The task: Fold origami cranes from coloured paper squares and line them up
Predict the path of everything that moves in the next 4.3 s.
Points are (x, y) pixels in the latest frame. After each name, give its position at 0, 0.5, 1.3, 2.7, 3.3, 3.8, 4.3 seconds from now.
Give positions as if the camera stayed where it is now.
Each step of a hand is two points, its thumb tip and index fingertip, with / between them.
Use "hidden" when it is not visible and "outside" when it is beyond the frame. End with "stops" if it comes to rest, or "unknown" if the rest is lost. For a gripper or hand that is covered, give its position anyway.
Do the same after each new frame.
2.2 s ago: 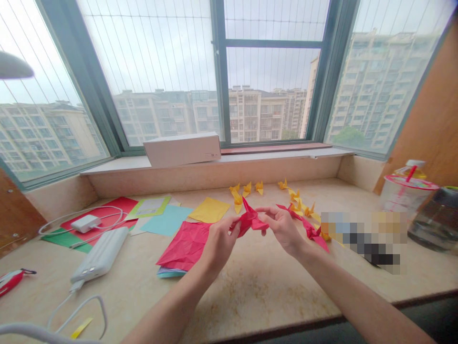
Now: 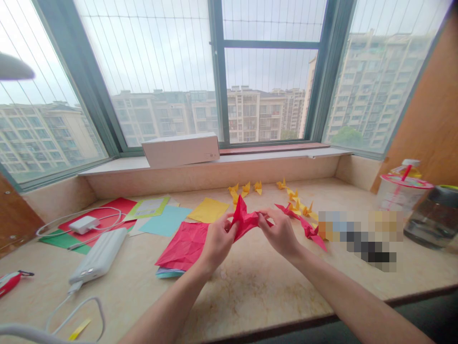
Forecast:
left hand: (242, 223)/(240, 217) (240, 221)/(242, 216) (234, 217)/(225, 204) (240, 228)/(232, 220) (227, 213)/(220, 203) (234, 218)/(235, 215) (245, 235)/(247, 227)
right hand: (257, 215)/(255, 219) (257, 218)/(250, 219) (257, 213)/(253, 214) (260, 214)/(255, 211) (264, 211)/(257, 207) (265, 209)/(258, 203) (259, 211)/(257, 207)

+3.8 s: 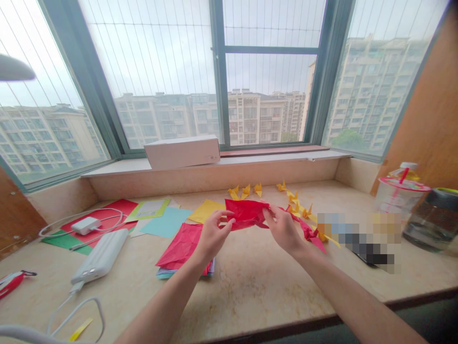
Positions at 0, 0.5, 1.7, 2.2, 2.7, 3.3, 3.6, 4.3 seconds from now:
red origami paper: (247, 213) (242, 218) (242, 215) (239, 219) (233, 219) (234, 224) (239, 225) (241, 228)
left hand: (234, 220)/(236, 216) (245, 236)/(247, 229) (235, 233)/(249, 222) (246, 228)/(247, 219) (236, 214)/(241, 219) (246, 225)/(245, 231) (249, 228)/(249, 230) (244, 226)/(246, 224)
right hand: (265, 210)/(258, 205) (259, 212)/(257, 209) (256, 218)/(252, 218) (257, 219)/(250, 216) (251, 226)/(243, 222) (248, 230)/(244, 230) (251, 224)/(248, 227) (249, 230)/(247, 224)

